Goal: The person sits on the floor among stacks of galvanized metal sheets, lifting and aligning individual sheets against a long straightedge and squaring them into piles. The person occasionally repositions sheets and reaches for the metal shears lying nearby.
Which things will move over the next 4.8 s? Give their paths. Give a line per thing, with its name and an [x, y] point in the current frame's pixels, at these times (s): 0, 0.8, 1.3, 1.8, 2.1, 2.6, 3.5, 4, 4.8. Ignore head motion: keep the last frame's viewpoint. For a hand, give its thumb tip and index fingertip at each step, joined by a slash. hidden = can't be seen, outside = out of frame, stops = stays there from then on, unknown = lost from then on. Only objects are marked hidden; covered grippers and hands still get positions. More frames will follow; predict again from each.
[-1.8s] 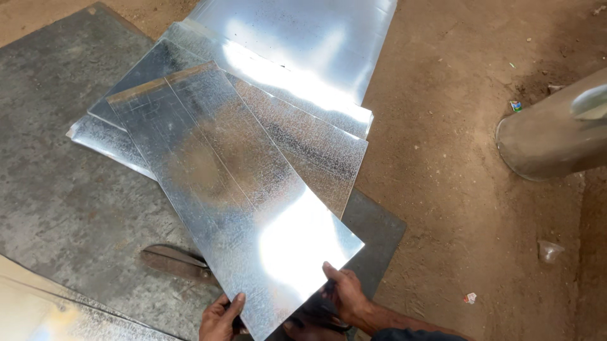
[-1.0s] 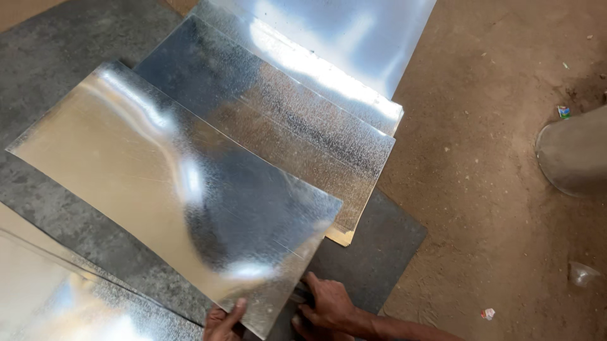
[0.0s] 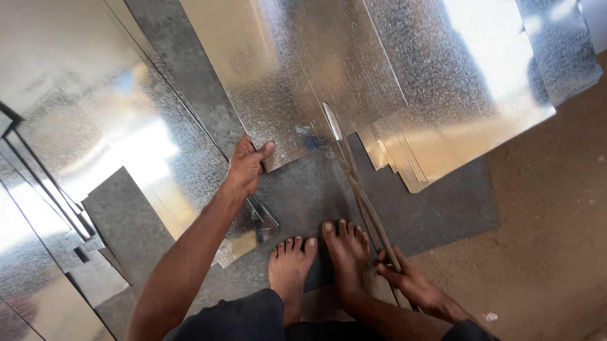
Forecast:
long rusty metal shears: [356, 185] [353, 183] [352, 181] [358, 188] [358, 188] [360, 179] [335, 137] [375, 209] hidden
galvanized metal sheet: [294, 66] [300, 83] [298, 82] [299, 103] [299, 99] [297, 101] [284, 98] [271, 107] [274, 116]
left hand: [272, 143]/[266, 133] [271, 145]/[269, 132] [273, 141]/[267, 129] [285, 174]/[281, 161] [284, 161]/[276, 156] [288, 175]/[282, 163] [296, 188]/[296, 173] [296, 186]/[294, 175] [299, 201]/[300, 188]
right hand: [380, 268]/[377, 256] [382, 262]/[388, 256] [379, 260]/[390, 277] [384, 268]/[384, 255] [388, 271]/[396, 279] [383, 250]/[388, 227] [375, 235]/[376, 214] [375, 229]/[382, 234] [370, 216]/[376, 209]

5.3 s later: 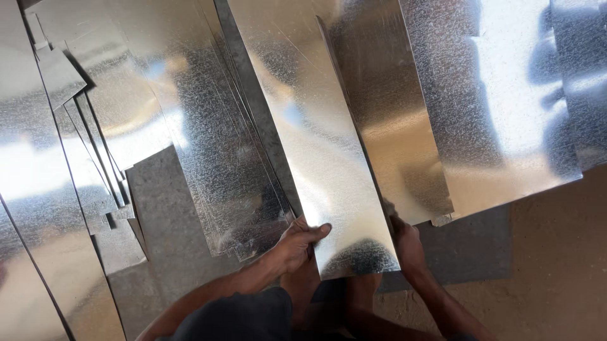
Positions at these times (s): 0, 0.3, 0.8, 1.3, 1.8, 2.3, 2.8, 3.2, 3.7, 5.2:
long rusty metal shears: hidden hidden hidden hidden hidden [323, 53] [329, 126] stops
galvanized metal sheet: [318, 137] [317, 131] [314, 131] [316, 134] [317, 131] [287, 115] [219, 118] [215, 121] [269, 236] hidden
galvanized metal strip: hidden hidden hidden hidden hidden [375, 112] [375, 112] [370, 118] [217, 120] [207, 180]
left hand: [329, 227]/[330, 222] [327, 225]/[331, 213] [327, 230]/[333, 219] [323, 234]/[328, 217] [328, 231]/[333, 218] [300, 221]/[300, 206] [238, 213]/[236, 202] [232, 218]/[227, 214] [245, 199]/[243, 190] [312, 259]/[315, 245]
right hand: [385, 230]/[387, 223] [375, 213]/[375, 202] [369, 193]/[373, 187] [356, 137]/[360, 127] [348, 128]/[354, 121] [349, 122]/[358, 130] [389, 199]/[414, 180] [428, 161]/[444, 158] [308, 195]/[307, 176] [355, 258]/[352, 243]

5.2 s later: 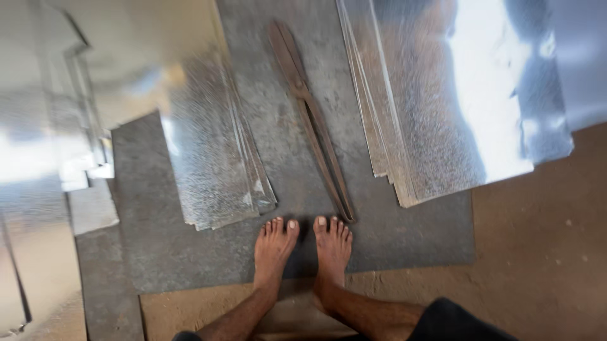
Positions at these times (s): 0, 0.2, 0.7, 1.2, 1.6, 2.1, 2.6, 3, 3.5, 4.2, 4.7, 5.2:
long rusty metal shears: [308, 112] [308, 112] [308, 112] [308, 112] [308, 112] [305, 107] [310, 116] [311, 113] [311, 113] [311, 113] [348, 202] [361, 190]
galvanized metal sheet: [446, 95] [446, 95] [446, 95] [446, 95] [446, 95] [446, 95] [446, 95] [446, 95] [453, 135] [398, 134] [346, 104] [329, 77]
left hand: [285, 237]/[289, 223] [286, 230]/[292, 213] [284, 60]/outside unknown
right hand: [327, 239]/[325, 223] [321, 223]/[320, 209] outside outside outside [325, 197]/[341, 172] [335, 206]/[351, 187] [425, 198]/[444, 202] [472, 188]/[496, 196] [414, 227]/[401, 228] [339, 217]/[355, 201] [379, 301]/[381, 294]

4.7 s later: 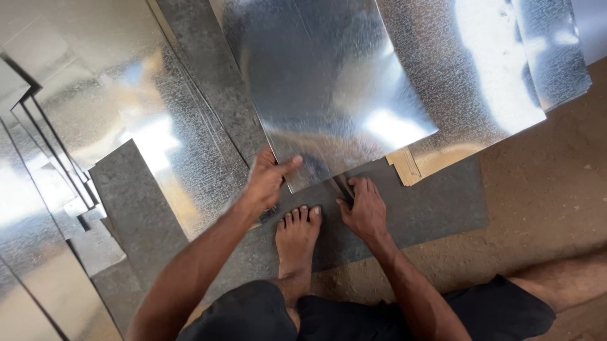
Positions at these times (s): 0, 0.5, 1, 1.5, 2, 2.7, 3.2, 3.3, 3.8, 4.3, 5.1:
long rusty metal shears: [343, 188] [357, 168] [348, 146] [345, 144] [346, 148] [347, 152] [347, 155] [348, 156] [352, 163] [363, 187] [374, 209]
galvanized metal sheet: [322, 81] [299, 47] [301, 64] [308, 74] [309, 74] [302, 62] [300, 76] [301, 79] [296, 95] [292, 101] [277, 104]
left hand: [300, 158]/[294, 142] [259, 69]/[252, 55] [262, 96]/[255, 80] [262, 98]/[256, 82] [260, 96]/[254, 81] [266, 96]/[253, 82] [281, 133]/[267, 121] [278, 135]/[266, 126] [288, 159]/[278, 152] [296, 170]/[287, 162] [288, 157]/[279, 147]
right hand: [339, 199]/[352, 180] [393, 268]/[395, 260] [383, 250]/[378, 247] [381, 253]/[377, 245] [381, 252]/[377, 244] [380, 250]/[386, 260] [386, 250]/[381, 249] [383, 252]/[382, 254] [390, 253]/[386, 249] [387, 246]/[392, 240] [381, 239]/[386, 251]

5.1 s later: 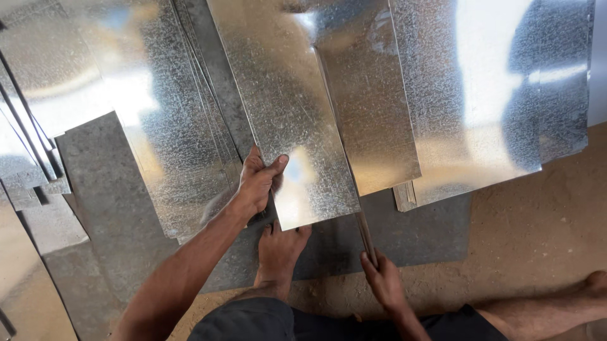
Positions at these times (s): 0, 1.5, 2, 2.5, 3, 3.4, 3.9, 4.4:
long rusty metal shears: [363, 225] hidden hidden hidden hidden hidden [286, 38] [286, 38]
galvanized metal sheet: [294, 109] [292, 126] [291, 125] [291, 115] [293, 127] [282, 115] [175, 93] [145, 97]
galvanized metal strip: hidden hidden hidden hidden hidden [368, 56] [368, 56] [342, 80]
left hand: [287, 158]/[278, 146] [292, 193]/[290, 175] [294, 196]/[293, 175] [296, 205]/[290, 176] [301, 205]/[301, 179] [295, 196]/[283, 167] [189, 172]/[182, 165] [255, 205]/[241, 153]
right hand: [363, 253]/[365, 264] [350, 200]/[356, 183] [356, 177]/[352, 178] [339, 141]/[345, 127] [335, 110]/[349, 96] [333, 106]/[339, 107] [372, 150]/[417, 124] [413, 144]/[409, 148]

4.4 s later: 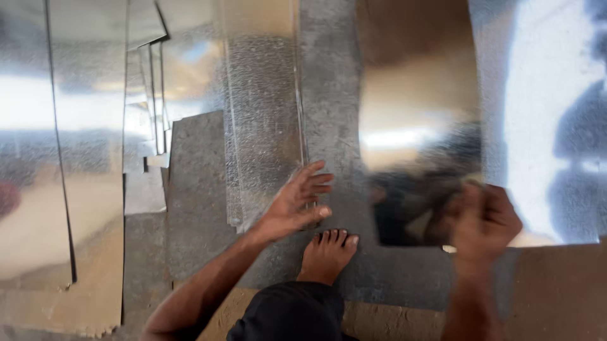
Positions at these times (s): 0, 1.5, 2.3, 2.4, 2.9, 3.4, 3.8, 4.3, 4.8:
long rusty metal shears: [381, 85] [381, 85] [406, 188] [406, 202] [401, 208] [405, 186] [403, 187] stops
galvanized metal strip: [422, 123] [318, 115] stops
galvanized metal sheet: [541, 123] [442, 148] [395, 91] [384, 90] [380, 92] [382, 107] [382, 109] [367, 133] [363, 135]
left hand: [324, 211]/[318, 167] [376, 202]/[376, 203] [340, 119]/[338, 106] [336, 116]/[333, 105] [336, 104]/[324, 86] [335, 117]/[327, 99] [336, 118]/[331, 99] [335, 121]/[331, 114] [336, 120]/[330, 114]
right hand: [472, 189]/[467, 192] [440, 244]/[425, 246] [397, 268]/[411, 269] [404, 317]/[407, 315] [393, 322]/[387, 316] [393, 302]/[386, 293] [391, 304]/[389, 298] [395, 306]/[390, 295] [392, 308]/[392, 302]

